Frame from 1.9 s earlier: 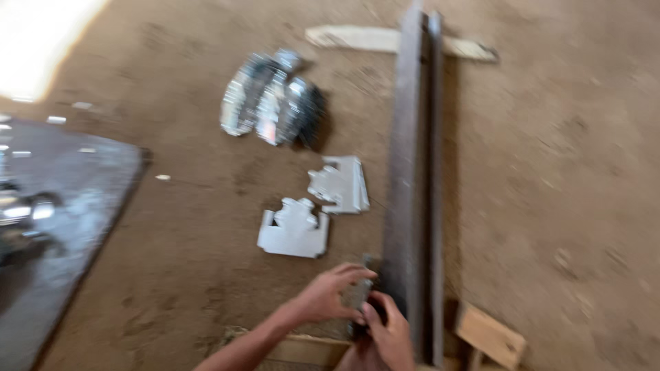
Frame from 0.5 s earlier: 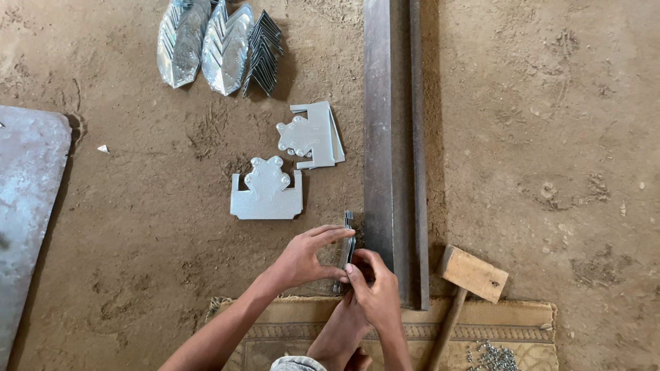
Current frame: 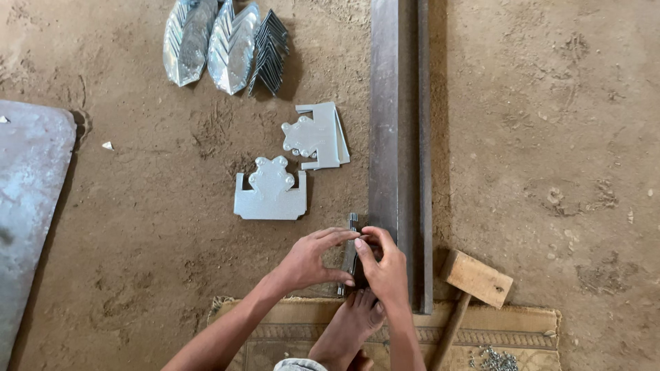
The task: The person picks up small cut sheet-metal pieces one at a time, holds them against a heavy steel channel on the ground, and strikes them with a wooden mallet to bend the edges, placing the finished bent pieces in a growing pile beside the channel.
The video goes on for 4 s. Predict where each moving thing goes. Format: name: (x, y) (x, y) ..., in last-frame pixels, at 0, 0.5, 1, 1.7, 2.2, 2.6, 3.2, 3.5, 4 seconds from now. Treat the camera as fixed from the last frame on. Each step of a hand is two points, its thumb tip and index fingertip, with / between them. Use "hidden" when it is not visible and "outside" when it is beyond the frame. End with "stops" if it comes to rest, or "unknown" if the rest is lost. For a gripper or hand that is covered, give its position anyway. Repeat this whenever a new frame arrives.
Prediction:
notched sheet-metal piece with flower-shaped tab: (352, 255) (355, 256) (357, 254) (354, 252) (363, 264) (369, 228) stops
notched sheet-metal piece with flower-shaped tab: (345, 257) (347, 257) (348, 260) (317, 252) stops
left hand: (352, 285)/(357, 233) (359, 267)/(359, 234) (360, 254)/(359, 236) (342, 248)/(366, 238) (343, 247)/(346, 248) (346, 225)/(342, 208) (376, 278)/(377, 204) stops
right hand: (360, 241)/(364, 229) (365, 242)/(365, 234) (366, 241)/(365, 232) (376, 245)/(371, 235) (407, 260)/(400, 243) (399, 253)/(398, 249) (396, 253)/(399, 251) (435, 314)/(451, 308) (438, 358)/(430, 363)

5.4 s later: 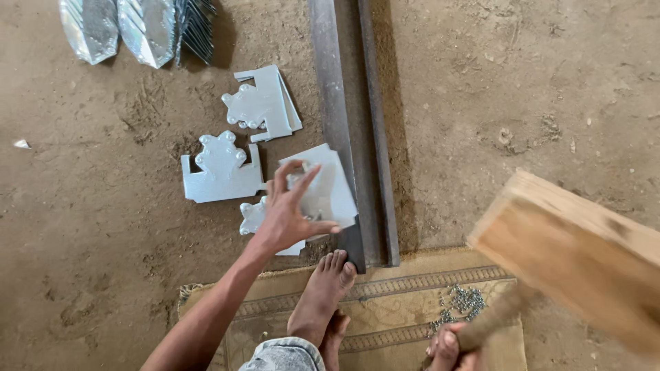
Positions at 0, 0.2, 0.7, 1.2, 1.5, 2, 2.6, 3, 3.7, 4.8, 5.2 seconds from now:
wooden mallet: (583, 258) (476, 204) (448, 185) (480, 176) (441, 210) (406, 194) (616, 286) (629, 267) (627, 276) (626, 284) (468, 205)
notched sheet-metal piece with flower-shaped tab: (322, 192) (330, 183) (331, 183) (331, 182) (330, 181) (327, 181) (328, 183) (328, 183) (329, 182) stops
left hand: (336, 237)/(317, 170) (345, 228)/(334, 162) (345, 230)/(340, 160) (343, 228)/(337, 157) (342, 231)/(337, 160) (340, 228)/(335, 159) (340, 229)/(334, 161) (338, 229)/(332, 162) (339, 229)/(334, 162) (346, 228)/(334, 155) (349, 227)/(329, 151)
right hand: (448, 332)/(451, 327) (426, 317)/(425, 315) (425, 307)/(424, 309) (430, 288)/(434, 289) (416, 292)/(418, 297) (408, 297)/(412, 296) (446, 283)/(439, 282) (450, 256)/(435, 256) (450, 286)/(436, 287) (453, 325)/(441, 326) (418, 313)/(426, 310)

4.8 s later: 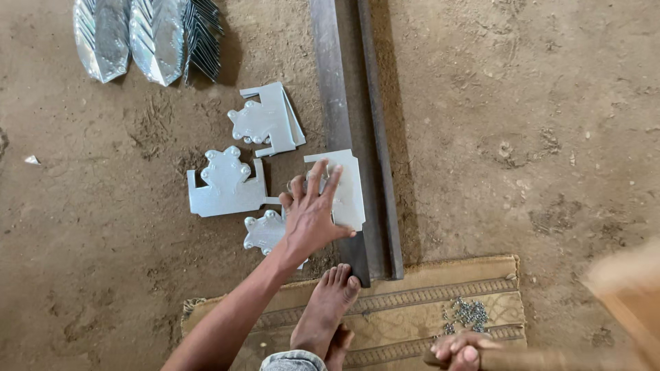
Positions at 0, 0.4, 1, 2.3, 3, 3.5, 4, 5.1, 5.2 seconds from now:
wooden mallet: (631, 299) (471, 217) hidden (502, 205) (505, 204) (456, 157) (607, 237) (572, 208) (390, 162)
right hand: (458, 339)/(445, 341) (422, 326)/(430, 323) (491, 330)/(469, 327) (439, 315)/(439, 317) (415, 285)/(412, 292) (421, 265)/(415, 278) (448, 306)/(439, 304) (424, 266)/(420, 271) (415, 263)/(417, 268)

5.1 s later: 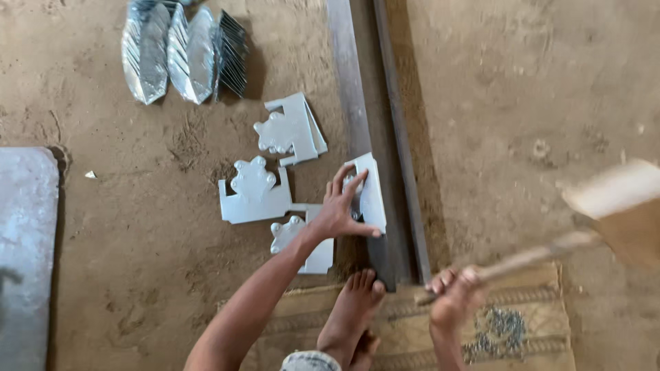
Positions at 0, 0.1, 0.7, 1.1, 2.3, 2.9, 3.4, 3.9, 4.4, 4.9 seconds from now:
wooden mallet: (624, 211) (416, 165) (479, 259) (479, 259) (479, 259) (479, 259) (479, 259) (479, 259) (485, 253) outside
notched sheet-metal piece with flower-shaped tab: (364, 196) (365, 195) (317, 199) (281, 156) (289, 133) stops
notched sheet-metal piece with flower-shaped tab: (300, 237) (300, 237) (300, 237) (300, 237) (396, 309) (358, 245) (358, 220) stops
left hand: (376, 235)/(362, 171) (375, 234)/(361, 169) (289, 200)/(292, 197) (254, 165)/(251, 159) (379, 272)/(384, 263) (337, 236)/(337, 200) (372, 241)/(355, 191) (378, 262)/(369, 188) stops
right hand: (455, 273)/(451, 278) (445, 269)/(448, 275) (378, 333)/(383, 282) (378, 326)/(378, 282) (435, 305)/(431, 287) (401, 262)/(404, 243) (390, 224)/(394, 220) (406, 244)/(408, 234) (443, 346)/(452, 342) (469, 349)/(470, 350)

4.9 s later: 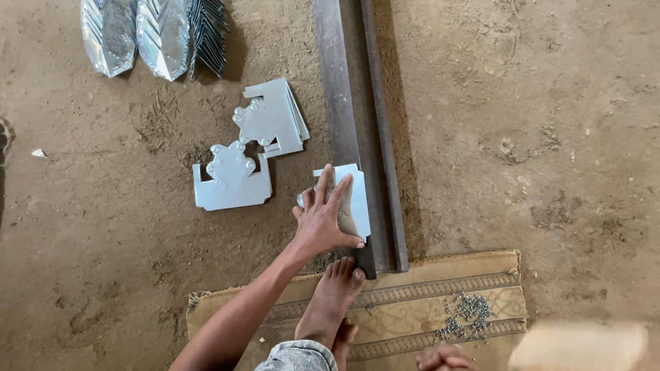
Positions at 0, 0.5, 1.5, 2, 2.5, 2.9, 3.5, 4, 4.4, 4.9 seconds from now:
wooden mallet: (580, 349) (453, 211) (587, 243) (482, 202) (398, 169) (431, 185) (556, 261) (430, 220) (441, 228) (454, 239)
right hand: (435, 335)/(436, 336) (424, 328)/(429, 324) (437, 318)/(440, 316) (465, 305)/(459, 297) (425, 273)/(415, 273) (423, 284)/(418, 290) (425, 303)/(426, 303) (411, 322)/(422, 316) (554, 332)/(542, 321) (418, 324)/(421, 323)

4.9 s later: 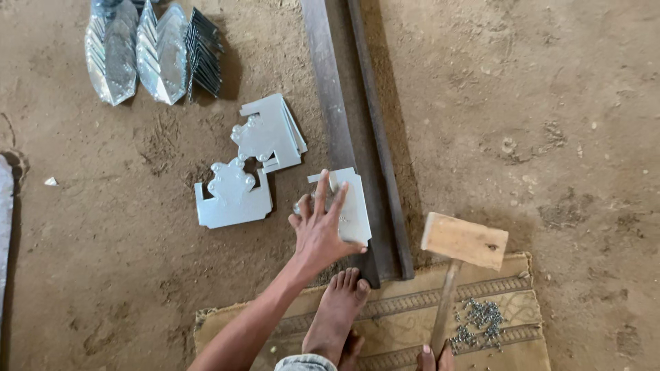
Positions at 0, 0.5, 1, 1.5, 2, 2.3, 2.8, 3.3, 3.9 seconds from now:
wooden mallet: (464, 242) (591, 321) (604, 257) (618, 182) (465, 211) (422, 219) (459, 198) (456, 241) (451, 189)
right hand: (432, 332)/(435, 331) (458, 338)/(460, 325) (527, 332)/(511, 328) (463, 307)/(460, 308) (511, 347)/(488, 328) (452, 341)/(447, 330) (439, 325)/(446, 325) (437, 342)/(441, 337) (439, 308)/(441, 306)

